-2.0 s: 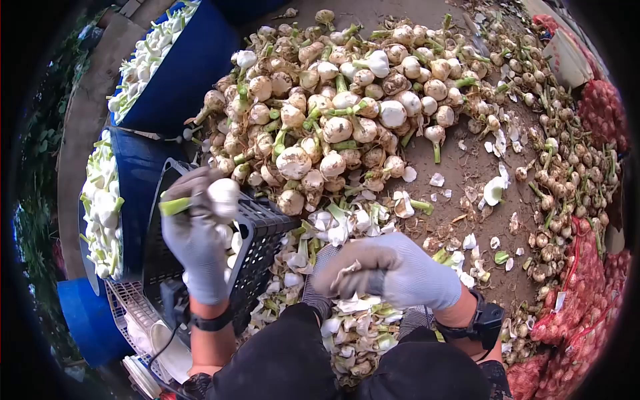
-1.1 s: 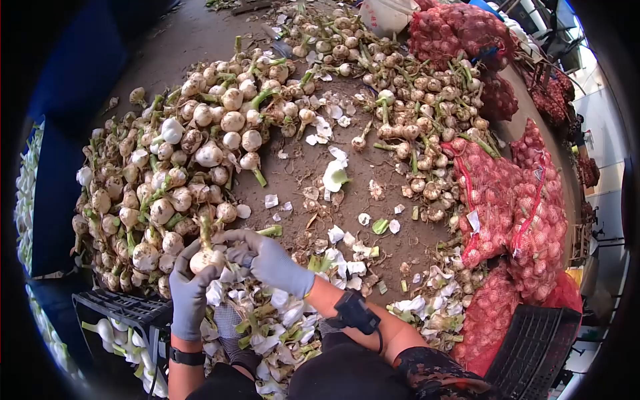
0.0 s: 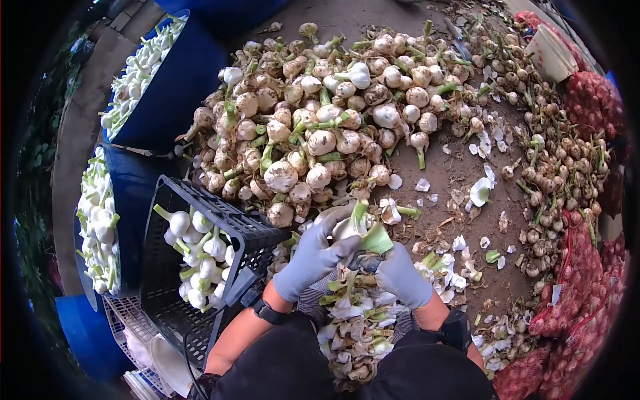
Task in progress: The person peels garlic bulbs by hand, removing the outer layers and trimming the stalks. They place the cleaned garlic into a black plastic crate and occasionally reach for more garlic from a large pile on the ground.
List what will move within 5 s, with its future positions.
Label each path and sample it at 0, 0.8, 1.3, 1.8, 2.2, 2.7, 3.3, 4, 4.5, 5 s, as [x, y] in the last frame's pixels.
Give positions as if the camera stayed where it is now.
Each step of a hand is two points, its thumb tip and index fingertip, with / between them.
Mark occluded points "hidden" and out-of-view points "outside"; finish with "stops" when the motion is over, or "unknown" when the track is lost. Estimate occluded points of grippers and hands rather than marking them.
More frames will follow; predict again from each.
black plastic crate: hidden [531, 287] [531, 287] [531, 287] [531, 287] [531, 287] [531, 287] [531, 287] [528, 281] [566, 208]
small peeling knife: [366, 263] [391, 259] [393, 257] [394, 255] [389, 261] [380, 254] hidden hidden hidden hidden
garlic bulb: [349, 232] [190, 224] hidden hidden hidden hidden hidden hidden hidden hidden
garlic bulb: hidden hidden [386, 149] [366, 251] [361, 237] [337, 219] [147, 380] hidden hidden hidden
left hand: [354, 237]/[346, 204] [185, 230]/[174, 204] [341, 206]/[332, 181] [373, 269]/[368, 230] [364, 244]/[360, 209] [327, 220]/[345, 211] [104, 354]/[105, 335] outside/[156, 366] [491, 271]/[485, 261] [535, 191]/[525, 168]
right hand: [360, 259]/[354, 248] [391, 244]/[386, 221] [389, 165]/[388, 138] [386, 242]/[376, 253] [387, 249]/[377, 250] [369, 248]/[364, 234] [390, 329]/[394, 309] [548, 317]/[570, 298] [574, 307]/[582, 294] [619, 233]/[623, 214]

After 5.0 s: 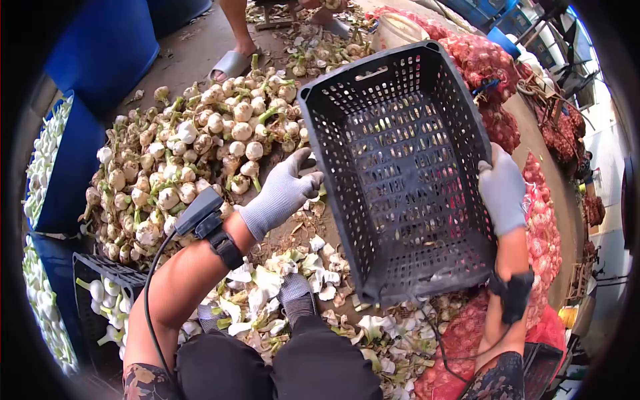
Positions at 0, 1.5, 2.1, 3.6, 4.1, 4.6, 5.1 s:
black plastic crate: [400, 172] [389, 155] stops
small peeling knife: hidden hidden hidden hidden hidden [220, 225] [216, 241]
garlic bulb: hidden hidden [239, 225] [229, 256] [429, 126] [366, 188] [366, 188]
garlic bulb: hidden hidden hidden hidden hidden [200, 226] [195, 248]
left hand: [324, 176]/[320, 159] [263, 257]/[264, 245] [199, 244]/[179, 216] [170, 232]/[189, 225] [141, 176]/[157, 157] [205, 238]/[190, 210] [209, 263]/[192, 228]
right hand: [484, 164]/[483, 144] [310, 131]/[296, 115] [201, 212]/[198, 218] [235, 238]/[229, 236] [221, 253]/[217, 237] [218, 220]/[218, 213] [204, 232]/[211, 244]

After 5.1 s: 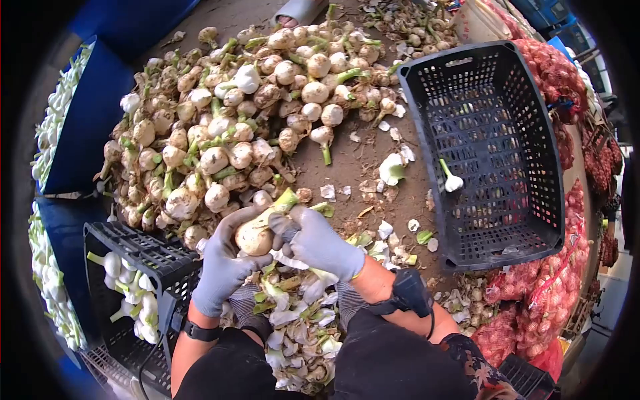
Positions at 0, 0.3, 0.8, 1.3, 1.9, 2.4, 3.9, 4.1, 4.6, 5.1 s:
small peeling knife: [284, 230] [295, 227] [283, 256] hidden hidden [296, 229] [322, 235] [317, 231] [303, 263] hidden
garlic bulb: [255, 237] [249, 228] [255, 237] [181, 243] hidden hidden hidden hidden hidden hidden
garlic bulb: hidden hidden hidden hidden [286, 194] [279, 232] [287, 226] [285, 225] [467, 140] [449, 208]
left hand: [274, 260]/[251, 208] [223, 224]/[255, 201] [261, 239]/[252, 215] [134, 238]/[158, 213] [272, 261]/[268, 240] [288, 253]/[272, 219] [273, 210]/[269, 201] [299, 226]/[294, 206] [356, 111]/[334, 70] [300, 208]/[297, 192]
right hand: [271, 218]/[275, 232] [283, 225]/[283, 214] [277, 254]/[266, 246] [303, 307]/[300, 302] [284, 199]/[277, 195] [282, 222]/[281, 232] [308, 234]/[298, 229] [311, 224]/[304, 211] [307, 250]/[298, 238] [362, 149]/[363, 137]

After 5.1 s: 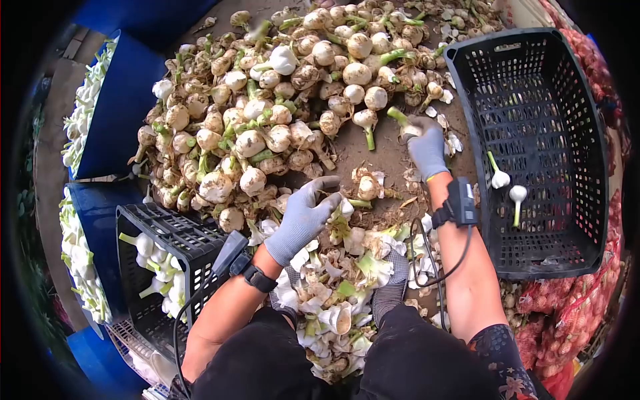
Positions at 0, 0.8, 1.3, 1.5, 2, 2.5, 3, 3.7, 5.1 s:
small peeling knife: hidden hidden [350, 201] [347, 208] [341, 217] [340, 228] [340, 223] [339, 216] hidden
garlic bulb: [412, 130] [338, 178] [325, 207] [305, 206] [294, 196] [271, 223] hidden hidden hidden
garlic bulb: hidden hidden hidden hidden hidden [351, 189] [355, 189] [312, 207] [549, 180]
left hand: [339, 196]/[336, 179] [348, 190]/[332, 161] [340, 219]/[326, 180] [321, 224]/[310, 176] [279, 188]/[290, 171] [238, 194]/[278, 185] [122, 256]/[93, 227] [320, 221]/[307, 188] [299, 158]/[314, 106]
right hand: [407, 136]/[409, 123] [350, 185]/[343, 168] [339, 199]/[339, 193] [339, 207]/[327, 202] [328, 217]/[322, 212] [348, 232]/[350, 227] [365, 212]/[353, 192] [324, 204]/[329, 221] [323, 284]/[308, 273]

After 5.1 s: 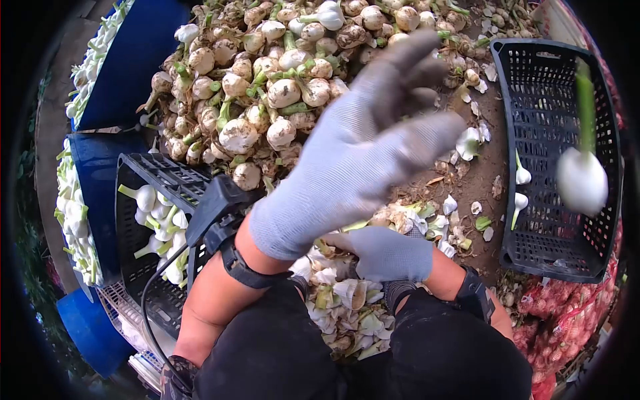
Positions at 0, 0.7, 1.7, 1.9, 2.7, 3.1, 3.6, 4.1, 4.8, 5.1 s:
small peeling knife: hidden [399, 183] [390, 197] [389, 190] hidden hidden hidden [403, 152] [391, 180] [389, 179]
garlic bulb: [581, 181] [526, 154] stops
garlic bulb: hidden [365, 179] [348, 169] [351, 170] [310, 156] [320, 129] [574, 87] [519, 111] stops
garlic bulb: [404, 91] [404, 91] [404, 91] [404, 91] [404, 91] [404, 91] [404, 91] [362, 146] [354, 170] [354, 159]
left hand: [405, 89]/[402, 50] [381, 204]/[374, 161] [332, 155]/[363, 149] [362, 170]/[363, 151] [292, 124]/[322, 117] [299, 100]/[326, 99] outside [368, 159]/[370, 119] [351, 173]/[357, 144] [366, 166]/[359, 130]
right hand: [349, 253]/[332, 240] [386, 168]/[377, 170] [383, 182]/[385, 176] [375, 178]/[368, 173] [383, 240]/[383, 238] [371, 217]/[380, 201] [368, 158]/[370, 142] [405, 143]/[396, 124] [381, 169]/[377, 167] [376, 167]/[370, 151]

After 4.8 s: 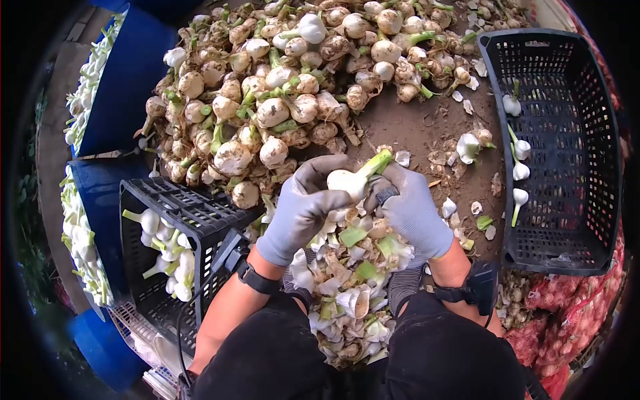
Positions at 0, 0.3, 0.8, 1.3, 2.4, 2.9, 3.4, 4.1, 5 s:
small peeling knife: [383, 192] [380, 192] [372, 203] hidden [388, 185] [386, 189] [386, 204] [391, 201] [376, 201]
garlic bulb: [346, 185] [344, 174] [332, 184] [547, 172] [521, 214] stops
garlic bulb: hidden hidden hidden hidden [356, 179] [358, 182] [351, 182] [349, 175] [351, 196]
left hand: [340, 190]/[345, 160] [353, 183]/[346, 145] [353, 183]/[354, 172] [453, 123]/[433, 69] [370, 195]/[368, 158] [365, 202]/[373, 167] [363, 188]/[363, 156] [351, 178]/[349, 166] [361, 208]/[355, 173]
right hand: [371, 182]/[368, 180] [366, 182]/[360, 165] [380, 196]/[377, 185] [402, 218]/[393, 186] [372, 171]/[365, 180] [375, 179]/[370, 179] [372, 188]/[364, 189] [375, 200]/[368, 203] [373, 193]/[375, 182]

